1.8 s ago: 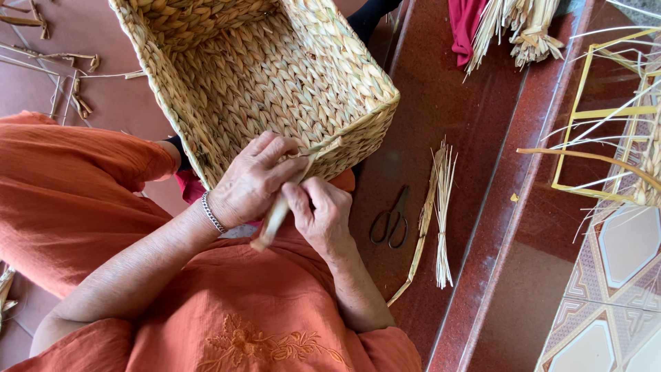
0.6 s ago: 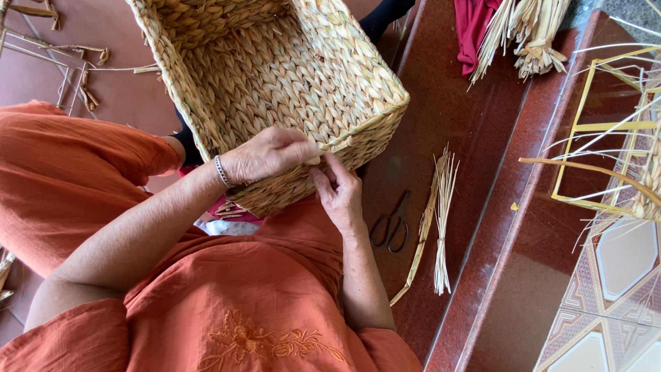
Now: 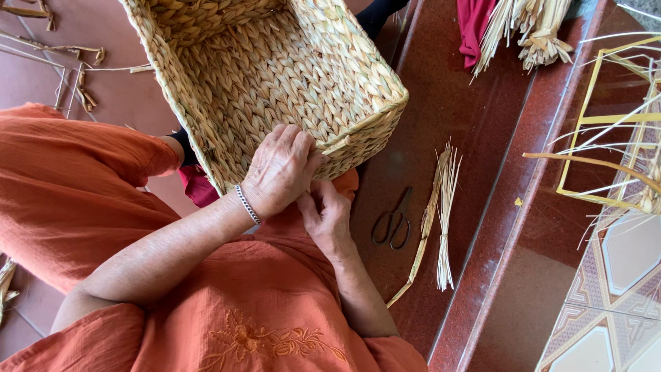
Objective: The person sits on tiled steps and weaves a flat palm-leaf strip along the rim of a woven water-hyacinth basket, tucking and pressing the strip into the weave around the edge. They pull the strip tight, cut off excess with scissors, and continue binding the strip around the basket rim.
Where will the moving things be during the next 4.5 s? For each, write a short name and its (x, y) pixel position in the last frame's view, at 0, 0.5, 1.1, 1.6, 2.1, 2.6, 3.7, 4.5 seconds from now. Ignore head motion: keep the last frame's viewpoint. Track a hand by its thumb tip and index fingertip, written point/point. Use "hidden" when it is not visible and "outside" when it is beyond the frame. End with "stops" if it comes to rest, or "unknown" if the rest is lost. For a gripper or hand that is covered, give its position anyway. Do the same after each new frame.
woven water-hyacinth basket: (268, 88) (267, 90) (272, 94) (273, 94) (273, 95) (268, 89) (275, 98) (279, 99)
short flat binding strip: (313, 176) (304, 180) (278, 167) (308, 157) (312, 157) (303, 174) (300, 186) (296, 176)
left hand: (318, 159)/(307, 149) (322, 147)/(307, 156) (291, 164)/(299, 157) (304, 148)/(289, 132) (311, 168)/(305, 159) (298, 171)/(303, 152) (287, 161)/(295, 154) (264, 179)/(275, 173)
right hand: (298, 191)/(307, 189) (289, 196)/(295, 198) (284, 199)/(297, 210) (318, 175)/(319, 176) (311, 168)/(314, 153) (302, 181)/(305, 187) (295, 201)/(304, 185) (294, 188)/(294, 190)

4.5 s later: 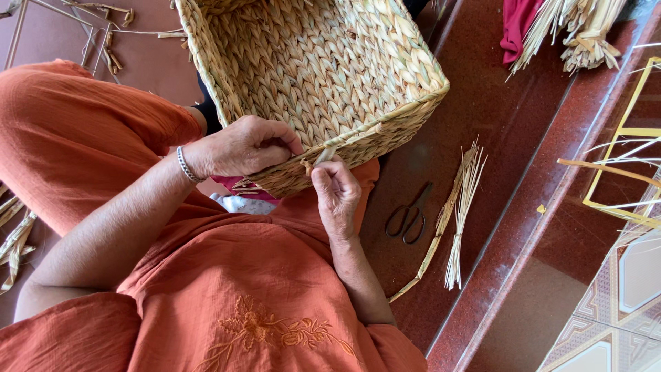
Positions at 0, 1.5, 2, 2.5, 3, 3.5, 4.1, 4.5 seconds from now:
short flat binding strip: (318, 159) (318, 154) (300, 154) (291, 156) (276, 153) (279, 159) (279, 165) (288, 162)
left hand: (286, 158)/(297, 153) (279, 144)/(282, 138) (266, 151)/(261, 145) (255, 158)/(251, 152) (253, 159)/(263, 145) (270, 162)/(281, 153) (272, 165)/(285, 159) (279, 162)/(292, 154)
right hand: (315, 171)/(314, 173) (309, 176)/(336, 158) (325, 158)/(327, 135) (319, 154)/(320, 142) (321, 156)/(326, 134) (316, 159)/(340, 123) (294, 171)/(343, 128) (293, 170)/(343, 129)

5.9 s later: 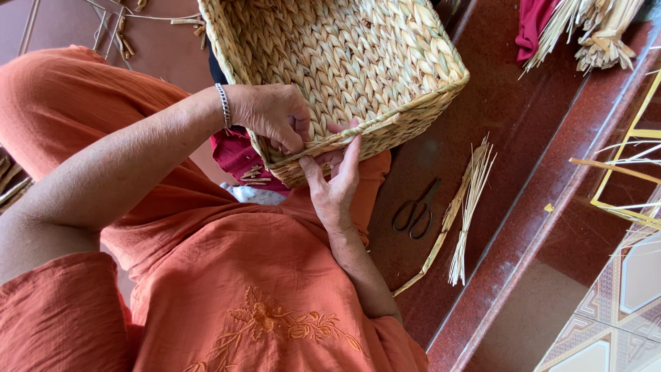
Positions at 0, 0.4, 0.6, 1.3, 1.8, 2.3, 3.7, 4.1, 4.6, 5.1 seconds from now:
woven water-hyacinth basket: (330, 70) (333, 68) (332, 67) (332, 67) (330, 68) (330, 68) (304, 54) (292, 37) (292, 31) (303, 35)
left hand: (297, 150)/(299, 144) (286, 170)/(292, 154) (291, 173)/(297, 152) (289, 154)/(305, 142) (275, 171)/(289, 146) (277, 168)/(295, 144) (285, 56)/(264, 63) (273, 7)/(258, 8) outside (207, 56)/(168, 9)
right hand: (303, 158)/(355, 119) (310, 162)/(333, 153) (301, 162)/(311, 160) (290, 172)/(292, 161) (295, 178)/(291, 157) (301, 172)/(289, 156) (379, 122)/(409, 96) (369, 129)/(396, 103) (374, 126)/(397, 105) (388, 127)/(401, 112)

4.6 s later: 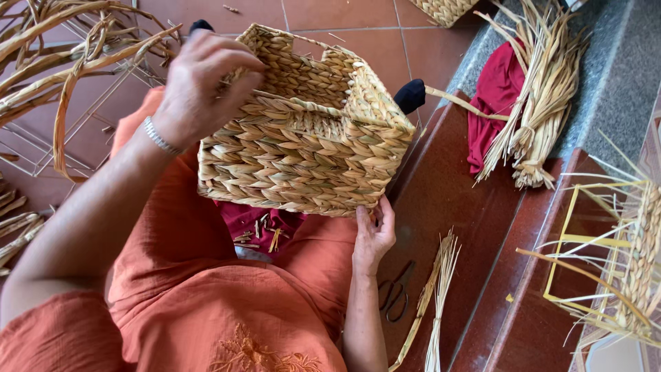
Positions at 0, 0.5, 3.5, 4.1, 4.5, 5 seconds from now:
woven water-hyacinth basket: (308, 126) (311, 131) (252, 156) (334, 130) (348, 135) (342, 133)
bundle of thin pale sticks: (441, 305) (441, 305) (445, 291) stops
bent dried stalk: (420, 312) (420, 312) (466, 295) hidden hidden hidden
long thick dried stalk: hidden hidden hidden (27, 117) (27, 117) (31, 98)
left hand: (254, 79)/(251, 65) (238, 133)/(217, 98) (164, 112)/(160, 93) (257, 138)/(252, 109) (100, 130)/(91, 119) (93, 126)/(92, 115)
right hand: (360, 207)/(379, 193) (371, 211)/(382, 200) (442, 280)/(458, 279) (416, 196)/(444, 182) (415, 191)/(451, 175) (416, 189)/(455, 178)

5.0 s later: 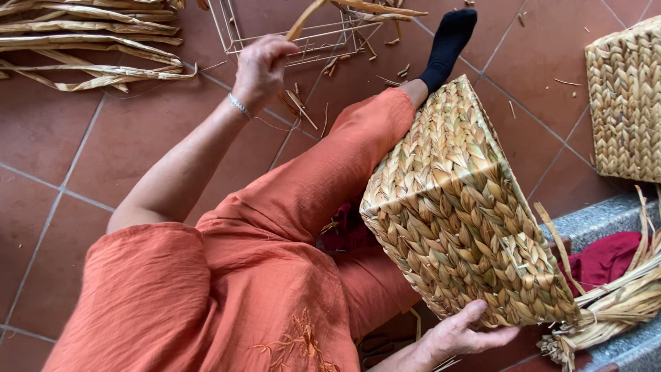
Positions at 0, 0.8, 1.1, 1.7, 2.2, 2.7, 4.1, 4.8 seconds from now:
woven water-hyacinth basket: (465, 212) (442, 231) stops
black scissors: (383, 352) (383, 352) (383, 352) (383, 352) (369, 347) (348, 354) (338, 340) (329, 346)
long thick dried stalk: (302, 21) (329, 249) (353, 272) (355, 246) (352, 248) (356, 277) (341, 249) outside
left hand: (296, 50)/(305, 43) (320, 278)/(329, 271) (333, 270)/(331, 273) (358, 262)/(348, 259) (355, 264)/(356, 265) (358, 292)/(370, 280) (347, 304)/(359, 290) outside
right hand: (483, 305)/(520, 325) (407, 325)/(401, 306) (417, 340)/(417, 331) (400, 354)/(396, 350) (351, 335)/(364, 343) (328, 357)/(330, 313) (331, 326)/(322, 303) (303, 330)/(332, 337)

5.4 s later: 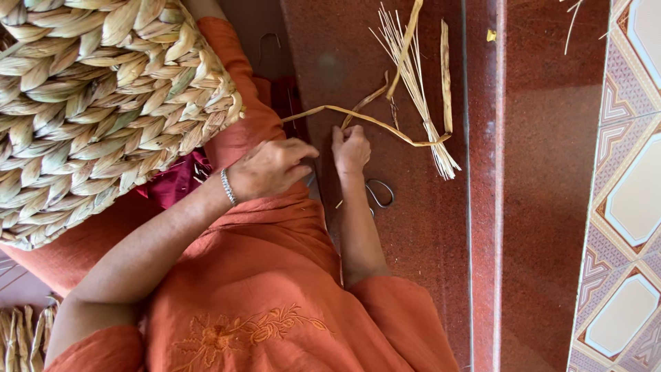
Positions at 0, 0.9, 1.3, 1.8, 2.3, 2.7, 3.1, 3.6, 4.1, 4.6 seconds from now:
thin greenish stalk strip: (356, 109) (66, 194) outside (69, 224) (125, 237) (138, 230) (90, 235) (154, 191) (117, 213) (248, 147)
left hand: (308, 171)/(315, 154) (276, 182)/(277, 175) (268, 182)/(264, 171) (260, 177)/(261, 172) (260, 180)/(270, 176) (259, 171)/(264, 167) (266, 180)/(271, 170) (270, 176)/(274, 170) (256, 175)/(252, 167) (58, 178)/(45, 176)
right hand: (328, 114)/(339, 120) (285, 180)/(290, 175) (277, 171)/(275, 168) (279, 172)/(279, 174) (292, 163)/(287, 166) (280, 191)/(288, 192) (287, 181)/(275, 175) (282, 173)/(287, 169) (276, 189)/(284, 189) (377, 111)/(365, 112)

